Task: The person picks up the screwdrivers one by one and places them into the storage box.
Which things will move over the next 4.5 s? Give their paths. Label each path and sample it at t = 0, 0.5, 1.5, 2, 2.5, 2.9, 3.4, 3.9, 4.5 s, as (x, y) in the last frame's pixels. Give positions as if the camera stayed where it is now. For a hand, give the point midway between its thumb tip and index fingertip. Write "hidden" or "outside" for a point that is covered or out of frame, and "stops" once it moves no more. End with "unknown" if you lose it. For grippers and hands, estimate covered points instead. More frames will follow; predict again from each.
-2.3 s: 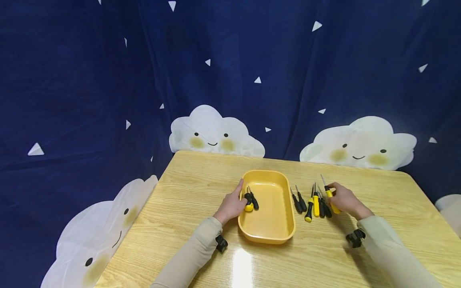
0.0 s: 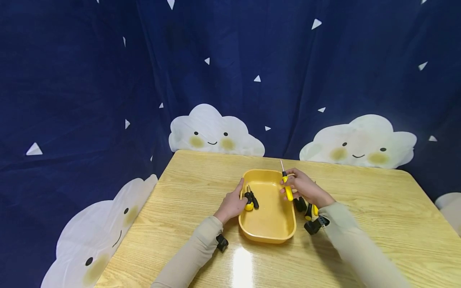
yellow-handled screwdriver with black collar: (287, 185) (279, 183) (269, 185) (266, 192) (266, 196) (265, 199) (265, 202) (260, 203) (261, 204)
right hand: (287, 177) (279, 177) (270, 177) (266, 182) (265, 186) (265, 193) (266, 198) (266, 198) (264, 192)

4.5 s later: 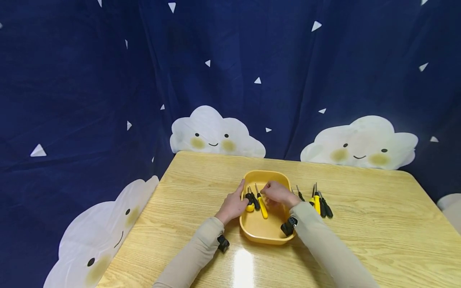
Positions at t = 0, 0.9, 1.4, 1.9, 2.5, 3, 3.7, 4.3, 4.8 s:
right hand: (265, 193) (271, 181) (283, 179) (295, 178) (312, 182) (322, 188) (325, 199) stops

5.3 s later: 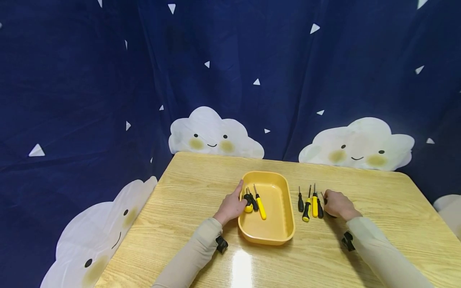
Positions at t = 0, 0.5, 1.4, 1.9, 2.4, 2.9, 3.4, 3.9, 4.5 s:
black-handled screwdriver: (327, 205) (328, 203) (326, 198) (319, 193) (314, 190) (310, 192) (302, 188) (294, 184) (283, 182)
right hand: (328, 201) (329, 201) (325, 194) (319, 190) (314, 188) (308, 186) (300, 180) (292, 175) (282, 174)

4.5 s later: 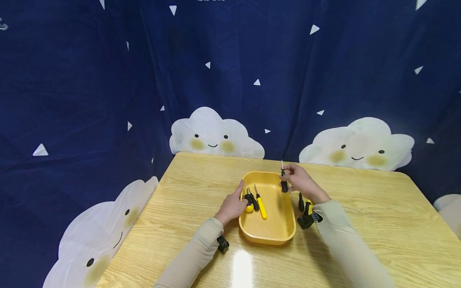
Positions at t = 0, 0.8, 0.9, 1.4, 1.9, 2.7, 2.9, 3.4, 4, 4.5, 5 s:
black-handled screwdriver: (284, 182) (276, 182) (274, 183) (270, 187) (267, 192) (267, 198) (267, 199) (267, 202) (265, 204) stops
right hand: (282, 173) (275, 174) (274, 175) (270, 179) (267, 184) (267, 190) (267, 191) stops

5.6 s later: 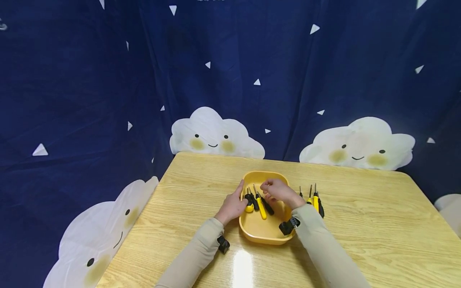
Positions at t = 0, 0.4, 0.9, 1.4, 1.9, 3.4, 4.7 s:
right hand: (263, 187) (263, 184) (268, 181) (277, 179) (289, 178) (321, 194) (319, 200)

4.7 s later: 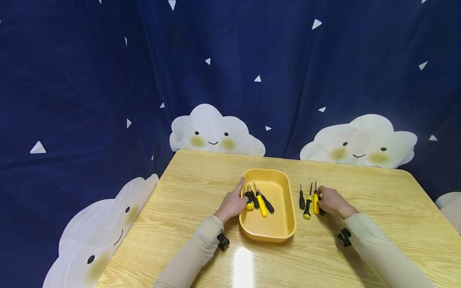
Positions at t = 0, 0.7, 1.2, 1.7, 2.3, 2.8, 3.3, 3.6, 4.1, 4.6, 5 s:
black-handled screwdriver: (321, 208) (323, 208) (325, 208) (325, 206) (326, 205) (325, 203) (321, 200) (318, 199) (312, 195) (305, 191) (298, 188)
right hand: (320, 198) (324, 200) (324, 201) (326, 205) (326, 201) (323, 196) (318, 193) (316, 191) (310, 187) (303, 181) (298, 179)

